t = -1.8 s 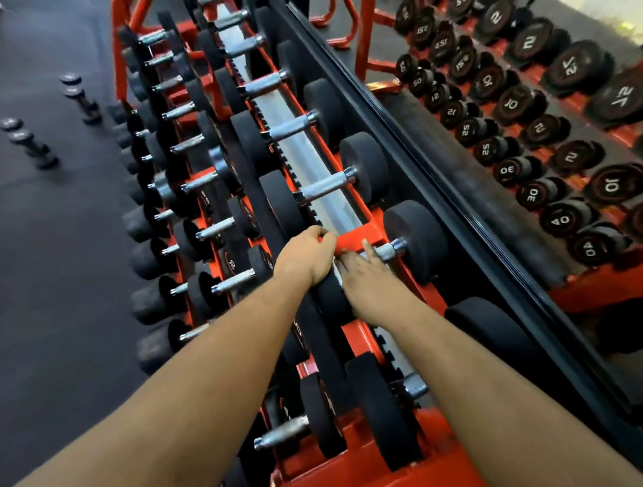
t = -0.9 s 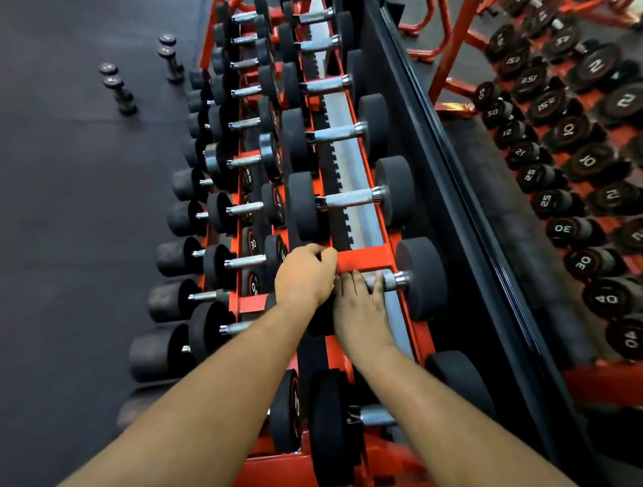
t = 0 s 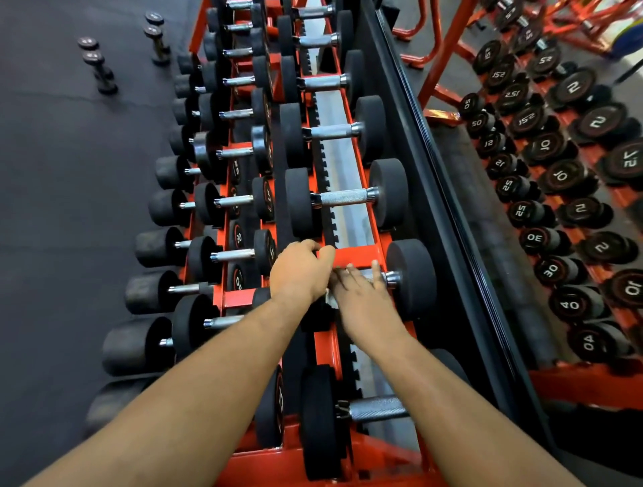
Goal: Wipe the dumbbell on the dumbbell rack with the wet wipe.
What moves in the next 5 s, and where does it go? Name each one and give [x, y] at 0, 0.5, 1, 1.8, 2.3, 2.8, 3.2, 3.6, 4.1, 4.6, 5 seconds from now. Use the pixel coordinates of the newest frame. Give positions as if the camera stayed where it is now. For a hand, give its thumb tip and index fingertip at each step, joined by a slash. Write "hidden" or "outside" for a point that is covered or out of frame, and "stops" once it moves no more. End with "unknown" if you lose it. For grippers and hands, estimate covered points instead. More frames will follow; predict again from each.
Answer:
white wet wipe: [333, 296] [334, 301] hidden hidden hidden hidden [364, 285] [388, 323] [378, 271] [374, 278] [370, 277]
right hand: [350, 296]/[332, 268] [349, 313]/[331, 270] [337, 297]/[331, 276] [336, 289]/[327, 283] [341, 296]/[337, 285] [369, 290]/[362, 276] [372, 303]/[378, 269] [383, 319]/[379, 312] [386, 264]/[378, 258] [379, 271]/[374, 267] [377, 266]/[371, 264]

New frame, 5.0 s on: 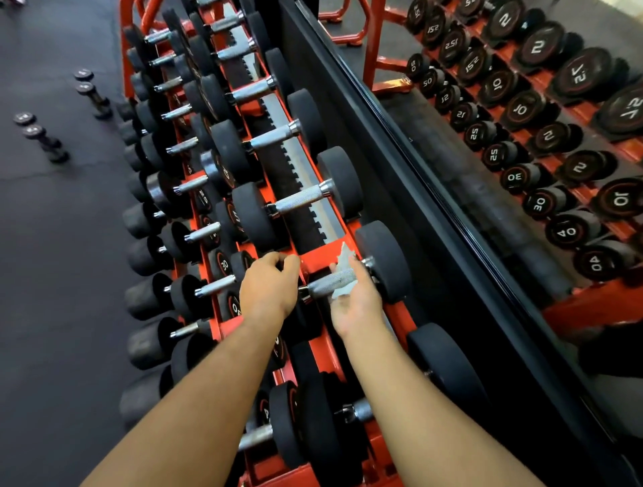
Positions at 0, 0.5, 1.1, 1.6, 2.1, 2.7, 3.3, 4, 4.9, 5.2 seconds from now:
white wet wipe: [344, 272] [339, 282] [325, 304] [303, 266] [333, 327] [352, 393] [350, 392] [349, 391] [367, 380] [379, 375]
left hand: [289, 256]/[295, 265] [288, 255]/[294, 265] [290, 255]/[294, 262] [288, 253]/[289, 262] [298, 268]/[266, 257] [326, 382]/[335, 402] [327, 379]/[336, 391] [327, 379]/[334, 385] [329, 378]/[334, 398] [328, 379]/[330, 402]
right hand: [347, 260]/[342, 259] [352, 268]/[336, 276] [318, 316]/[312, 309] [328, 285]/[303, 253] [363, 353]/[332, 316] [373, 456]/[356, 406] [369, 424]/[351, 380] [381, 430]/[360, 388] [391, 430]/[376, 393] [398, 409]/[383, 393]

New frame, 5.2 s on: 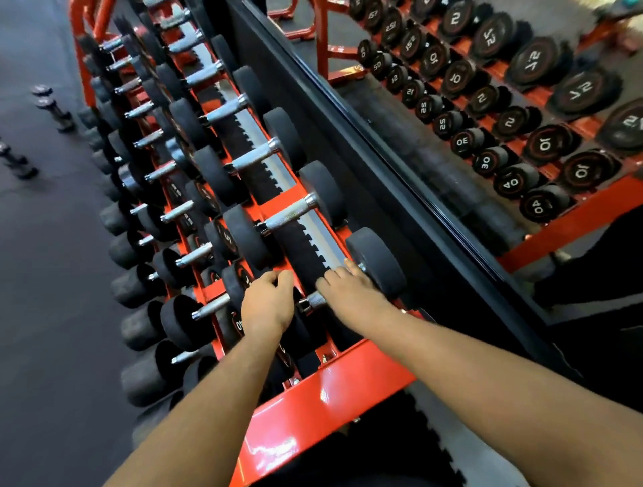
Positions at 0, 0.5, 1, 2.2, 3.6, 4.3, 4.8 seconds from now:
white wet wipe: [326, 276] [340, 264] [336, 273] [313, 290] [333, 269] [327, 290] [317, 314]
left hand: [281, 274]/[286, 293] [291, 277]/[293, 294] [294, 278]/[294, 292] [293, 275]/[298, 278] [290, 277]/[290, 293] stops
right hand: [342, 296]/[332, 290] [356, 302]/[351, 275] [350, 306]/[343, 282] [325, 321]/[308, 299] [336, 261]/[327, 264] [327, 282]/[318, 287] [306, 314]/[302, 325]

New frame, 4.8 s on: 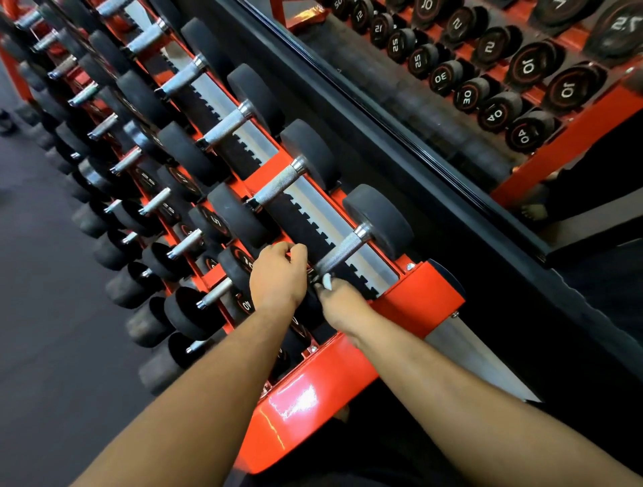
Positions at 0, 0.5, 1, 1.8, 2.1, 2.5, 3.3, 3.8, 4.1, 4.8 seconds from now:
white wet wipe: [328, 282] [326, 256] [334, 293] [215, 367] [237, 370] hidden hidden hidden hidden hidden
left hand: [295, 248]/[295, 267] [285, 243]/[278, 232] [291, 285]/[273, 259] [195, 404]/[194, 385] [210, 360]/[208, 349] [210, 350]/[221, 351] [211, 347]/[215, 340] [211, 347]/[216, 341] [210, 347]/[216, 341] [211, 349]/[221, 345]
right hand: [316, 284]/[314, 296] [322, 285]/[302, 263] [354, 315]/[337, 282] [226, 386]/[215, 360] [238, 363]/[232, 344] [242, 364]/[245, 362] [247, 370]/[244, 371] [251, 374]/[248, 373] [249, 361]/[252, 358] [259, 354]/[260, 352]

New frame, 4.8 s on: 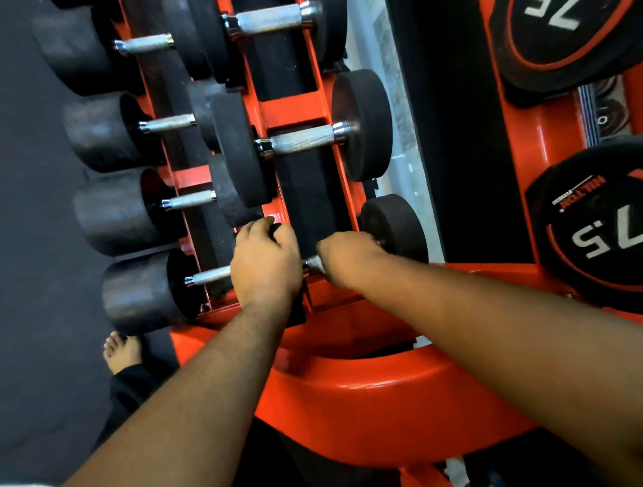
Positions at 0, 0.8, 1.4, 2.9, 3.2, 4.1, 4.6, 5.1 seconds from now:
white wet wipe: hidden [359, 270] [352, 242] [342, 251] [327, 253] [310, 269] [284, 102] hidden
left hand: [275, 229]/[278, 227] [313, 233]/[303, 225] [312, 243]/[309, 232] [312, 241]/[310, 231] [317, 236]/[314, 208] [292, 225]/[294, 215] [218, 67]/[220, 76] [236, 73]/[248, 99]
right hand: [331, 266]/[329, 263] [356, 262]/[342, 261] [360, 227]/[357, 230] [340, 234]/[332, 236] [335, 231]/[328, 237] [305, 275]/[299, 246] [303, 119]/[287, 88] [279, 155]/[268, 135]

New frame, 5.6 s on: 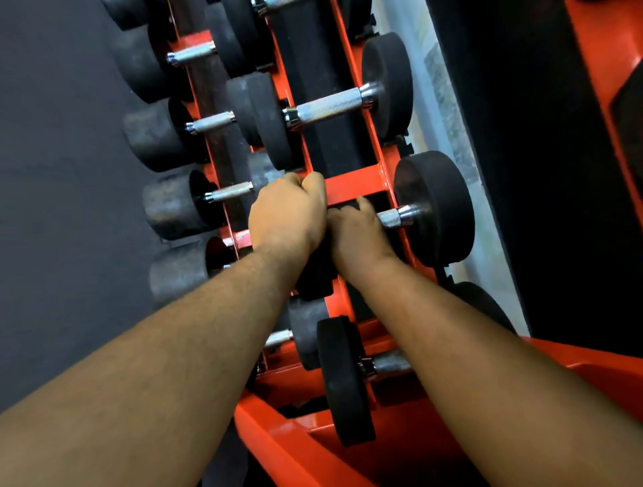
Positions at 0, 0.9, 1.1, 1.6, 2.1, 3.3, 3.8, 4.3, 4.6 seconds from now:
white wet wipe: hidden hidden hidden [338, 214] hidden [380, 219] [387, 216] [379, 215] [385, 225]
right hand: [330, 228]/[323, 233] [333, 232]/[327, 235] [341, 240]/[333, 228] [352, 248]/[344, 225] [365, 235]/[358, 223] [378, 219]/[379, 215] [388, 206]/[388, 203] [387, 196]/[387, 183] [391, 205]/[391, 205]

